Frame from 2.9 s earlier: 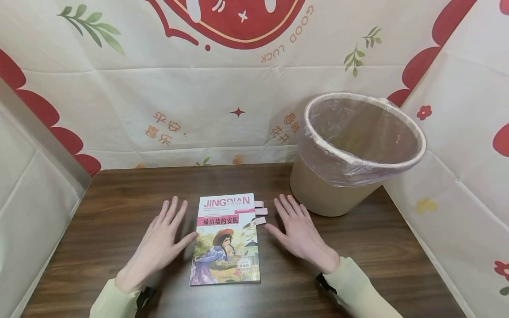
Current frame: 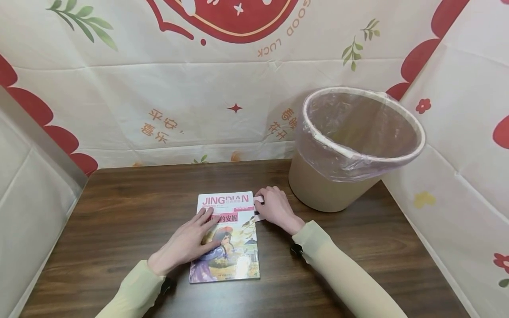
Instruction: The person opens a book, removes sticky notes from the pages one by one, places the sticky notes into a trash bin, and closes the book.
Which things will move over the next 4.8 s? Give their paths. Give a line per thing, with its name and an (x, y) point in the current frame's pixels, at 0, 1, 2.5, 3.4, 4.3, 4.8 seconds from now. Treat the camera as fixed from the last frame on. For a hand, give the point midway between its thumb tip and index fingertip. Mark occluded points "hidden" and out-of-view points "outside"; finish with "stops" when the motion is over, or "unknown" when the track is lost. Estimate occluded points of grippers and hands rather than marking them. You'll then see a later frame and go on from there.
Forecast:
left hand: (228, 230) (232, 226) (241, 216) (247, 210) (247, 208) (243, 208)
right hand: (264, 200) (262, 195) (257, 190) (252, 188) (243, 186) (239, 186)

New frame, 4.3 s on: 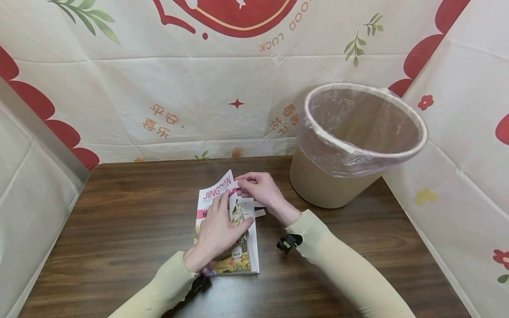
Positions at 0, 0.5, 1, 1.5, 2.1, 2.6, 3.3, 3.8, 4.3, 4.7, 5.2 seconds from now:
paperback book with pink page tabs: (224, 228) (225, 228) (225, 228) (225, 228) (225, 229) (225, 229) (225, 229) (222, 229) (214, 228) (209, 227) (208, 229)
left hand: (248, 204) (244, 204) (241, 204) (239, 204) (235, 201) (234, 200) (231, 201) (218, 199) (197, 199) (185, 202) (179, 206)
right hand: (245, 182) (240, 182) (239, 181) (241, 180) (244, 180) (244, 181) (246, 181) (255, 185) (261, 187) (263, 191) (266, 192)

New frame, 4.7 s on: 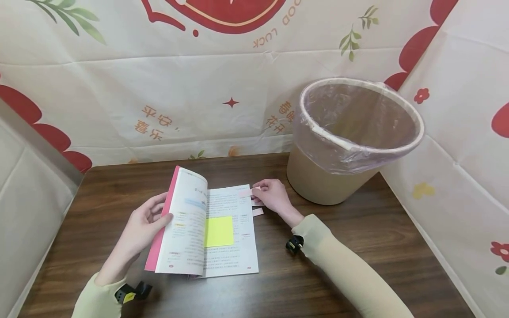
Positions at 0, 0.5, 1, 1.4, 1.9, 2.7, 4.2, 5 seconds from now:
left hand: (181, 204) (175, 209) (171, 213) stops
right hand: (261, 190) (263, 191) (264, 192) (265, 192) (265, 192) (239, 222) (229, 242) (232, 239)

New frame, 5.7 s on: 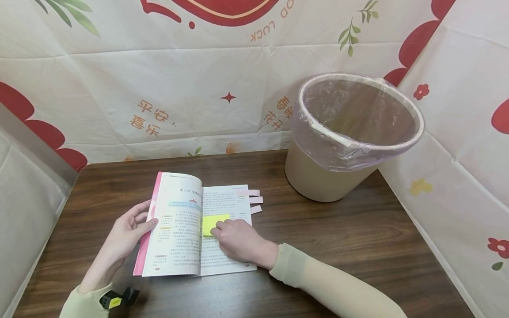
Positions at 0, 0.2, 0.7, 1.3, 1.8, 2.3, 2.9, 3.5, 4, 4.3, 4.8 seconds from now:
yellow sticky note: (216, 226) (216, 228) (216, 224) (218, 220) (220, 217) (222, 216) (224, 213) stops
right hand: (227, 237) (227, 239) (228, 233) (232, 222) (236, 218) (238, 216) (241, 213) stops

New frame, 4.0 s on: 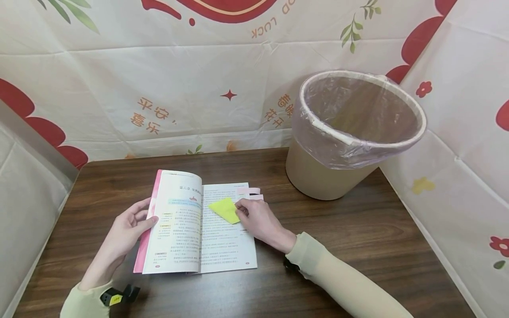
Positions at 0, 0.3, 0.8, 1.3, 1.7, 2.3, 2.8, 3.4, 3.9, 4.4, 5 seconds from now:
yellow sticky note: (226, 210) (226, 210) (228, 209) (230, 208) (233, 206) (237, 206) (243, 205) (255, 185) (267, 170) (311, 132) (354, 102)
right hand: (243, 210) (243, 210) (245, 210) (248, 210) (252, 208) (256, 208) (265, 209) (286, 192) (305, 177) (352, 140) (394, 107)

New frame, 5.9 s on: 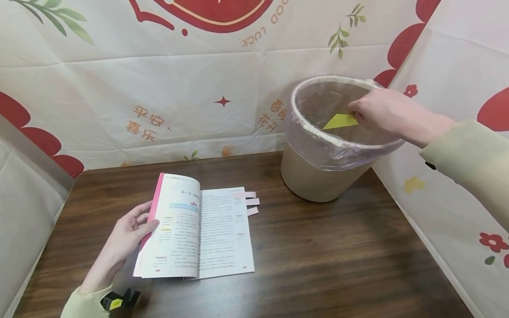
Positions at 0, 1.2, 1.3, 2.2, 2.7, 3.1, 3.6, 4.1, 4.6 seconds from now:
right hand: (365, 116) (365, 125) (366, 123) (334, 126) (306, 152) (288, 166) (273, 182) (268, 189) (263, 193)

